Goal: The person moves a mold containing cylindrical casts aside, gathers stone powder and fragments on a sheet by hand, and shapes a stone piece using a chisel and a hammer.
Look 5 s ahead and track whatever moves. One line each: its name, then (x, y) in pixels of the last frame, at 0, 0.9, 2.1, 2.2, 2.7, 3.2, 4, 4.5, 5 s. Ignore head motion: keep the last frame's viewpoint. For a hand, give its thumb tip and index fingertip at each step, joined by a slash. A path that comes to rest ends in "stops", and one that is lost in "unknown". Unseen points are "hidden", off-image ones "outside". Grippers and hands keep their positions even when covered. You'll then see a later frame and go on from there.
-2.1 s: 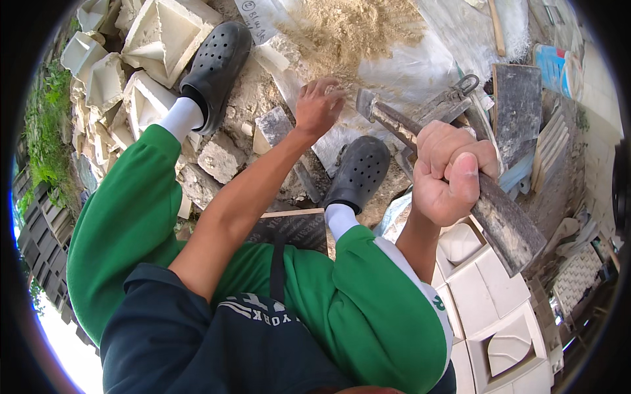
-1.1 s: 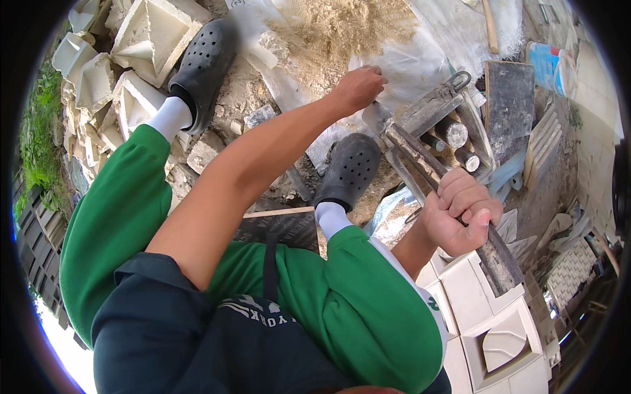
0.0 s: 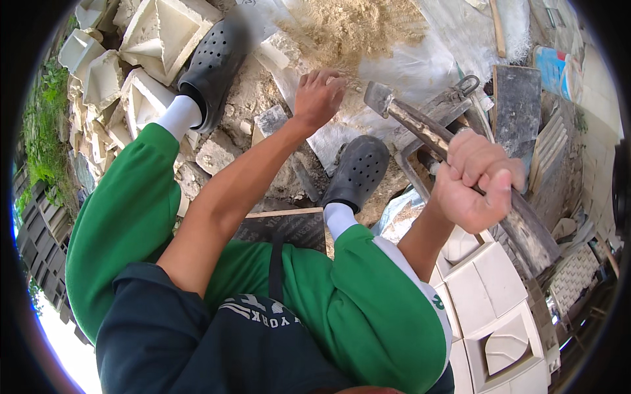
long wooden-handled tamping hammer: (446, 148) (443, 145) (451, 160) (452, 163) (457, 169) (458, 170) (456, 164) (458, 169) (460, 172)
metal trowel: (290, 153) (290, 153) (290, 153) (290, 153) (290, 153) (290, 153) (290, 153) (288, 150) (298, 130)
left hand: (341, 93)/(345, 83) (340, 96)/(341, 87) (353, 99)/(359, 90) (352, 98)/(358, 89) (345, 99)/(343, 95) (337, 88)/(330, 85) (327, 91)/(319, 88) (305, 169)/(284, 171) (295, 155)/(278, 152)
right hand: (497, 169)/(482, 176) (480, 146)/(470, 156) (490, 171)/(477, 175) (489, 173)/(476, 178) (482, 176)/(471, 181) (478, 167)/(468, 176) (475, 159)/(466, 167) (469, 154)/(460, 166) (472, 154)/(461, 167)

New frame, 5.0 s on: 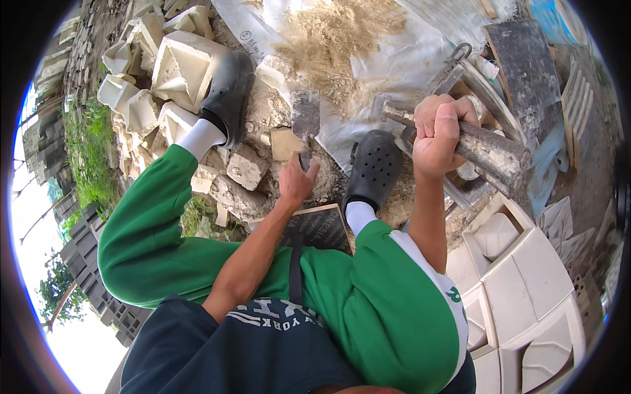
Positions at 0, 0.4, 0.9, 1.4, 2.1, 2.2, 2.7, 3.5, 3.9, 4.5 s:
long wooden-handled tamping hammer: (439, 130) (440, 128) (442, 129) (370, 85) (346, 71) (348, 72) (356, 49) (337, 52) (362, 52) (327, 49)
left hand: (314, 159)/(300, 159) (307, 165)/(294, 157) (297, 149)/(289, 138) (303, 148)/(294, 137) stops
right hand: (442, 105)/(441, 125) (449, 107)/(447, 127) (470, 120)/(463, 135) (386, 63)/(391, 89) (353, 38)/(365, 65) (355, 39)/(366, 65) (357, 19)/(368, 41) (342, 14)/(359, 36) (365, 9)/(377, 41) (325, 15)/(338, 38)

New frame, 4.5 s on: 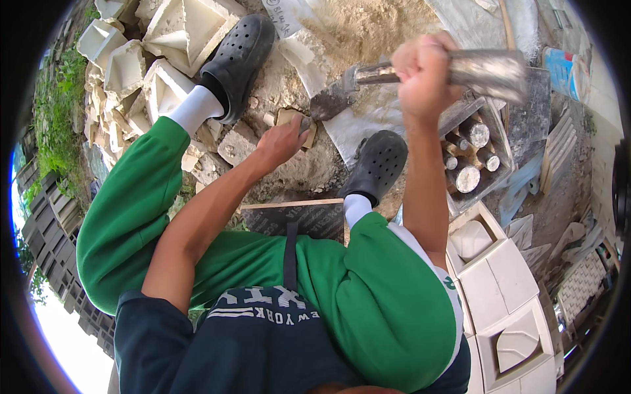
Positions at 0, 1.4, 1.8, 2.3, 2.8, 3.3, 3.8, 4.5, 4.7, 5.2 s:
long wooden-handled tamping hammer: (426, 69) (472, 122) (457, 86) (456, 86) (453, 90) (466, 128) (473, 140) (471, 134) (477, 121) (457, 86)
metal trowel: (319, 112) (314, 106) (315, 107) (315, 106) (315, 106) (311, 114) (333, 124) (343, 104) stops
left hand: (307, 133)/(296, 121) (302, 127)/(291, 114) (305, 127)/(293, 118) (304, 128)/(292, 120) (305, 127)/(293, 121) (302, 135)/(289, 128) (326, 147)/(312, 139) (335, 129)/(323, 119) stops
right hand: (440, 38)/(442, 65) (492, 102)/(483, 124) (464, 53)/(465, 81) (465, 52)/(462, 80) (459, 52)/(457, 77) (490, 113)/(483, 130) (502, 139)/(495, 151) (511, 139)/(498, 150) (512, 114)/(499, 131) (468, 59)/(466, 82)

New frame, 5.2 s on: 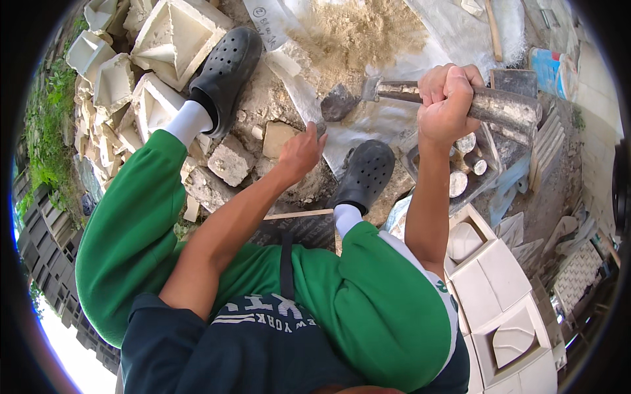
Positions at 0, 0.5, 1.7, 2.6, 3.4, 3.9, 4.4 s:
long wooden-handled tamping hammer: (444, 98) (446, 64) (458, 76) (451, 61) (465, 113) (470, 132) (464, 141)
metal trowel: (331, 113) (332, 115) (331, 115) (333, 117) (325, 120) (310, 112) (323, 120)
left hand: (325, 136)/(311, 132) (328, 138)/(313, 134) (329, 139)/(313, 135) (331, 139)/(316, 137) (322, 144)/(307, 141) (309, 135)/(293, 133) (318, 143)/(303, 139)
right hand: (455, 70)/(453, 93) (459, 33)/(456, 54) (471, 40)/(471, 59) (443, 20)/(449, 45) (488, 91)/(484, 110) (495, 123)/(488, 137) (494, 136)/(485, 148)

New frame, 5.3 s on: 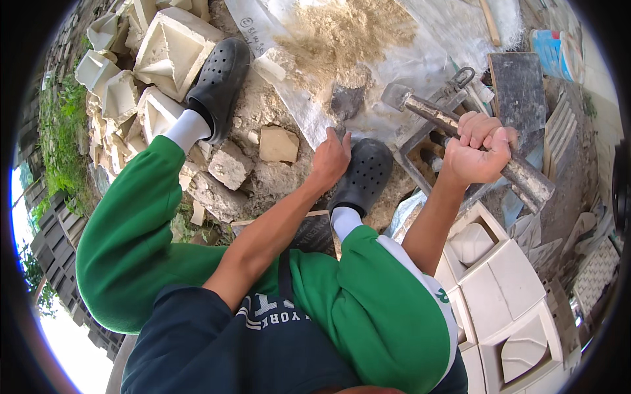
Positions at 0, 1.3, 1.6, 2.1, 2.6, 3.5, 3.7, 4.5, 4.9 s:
long wooden-handled tamping hammer: (463, 131) (429, 107) (425, 102) (408, 85) (381, 91) (358, 71) (361, 82) (387, 100) (371, 101)
metal trowel: (344, 112) (328, 124) stops
left hand: (348, 136)/(332, 137) (330, 147)/(315, 147) stops
right hand: (497, 130)/(489, 143) (463, 88)/(457, 114) (447, 73)/(446, 98) (415, 47)/(421, 73) (391, 62)/(399, 85) (353, 39)/(365, 63) (375, 51)/(384, 80) (409, 85)/(411, 106) (379, 77)/(382, 98)

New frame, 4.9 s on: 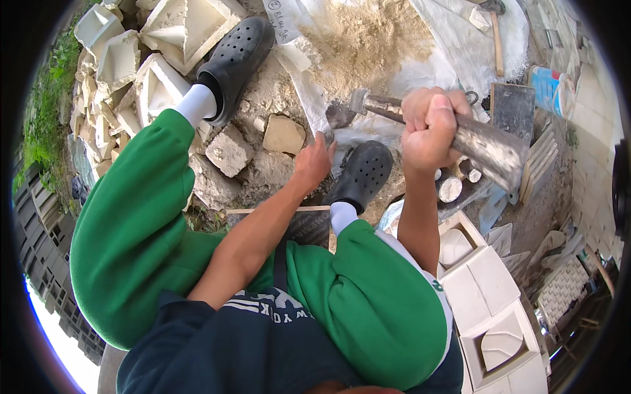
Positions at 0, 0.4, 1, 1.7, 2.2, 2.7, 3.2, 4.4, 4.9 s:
long wooden-handled tamping hammer: (426, 118) (427, 128) (409, 106) (468, 177) (413, 176) (454, 150) (454, 151) (448, 152) (453, 158)
metal trowel: (335, 123) (335, 123) (336, 121) (344, 107) (341, 112) (295, 124) (313, 132) (321, 113) (332, 113)
left hand: (335, 143)/(320, 140) (335, 144)/(320, 141) (335, 143)/(319, 140) (335, 131)/(321, 118) (327, 142)/(319, 128) (292, 150)/(279, 133) (309, 159)/(299, 143) (313, 139)/(305, 124) (330, 137)/(320, 124)
right hand: (440, 100)/(434, 118) (434, 106)/(427, 122) (409, 92)/(409, 108) (484, 175)/(475, 182) (401, 166)/(406, 165) (466, 148)/(460, 156) (471, 154)/(465, 160) (477, 164)/(468, 171) (482, 167)/(473, 173)

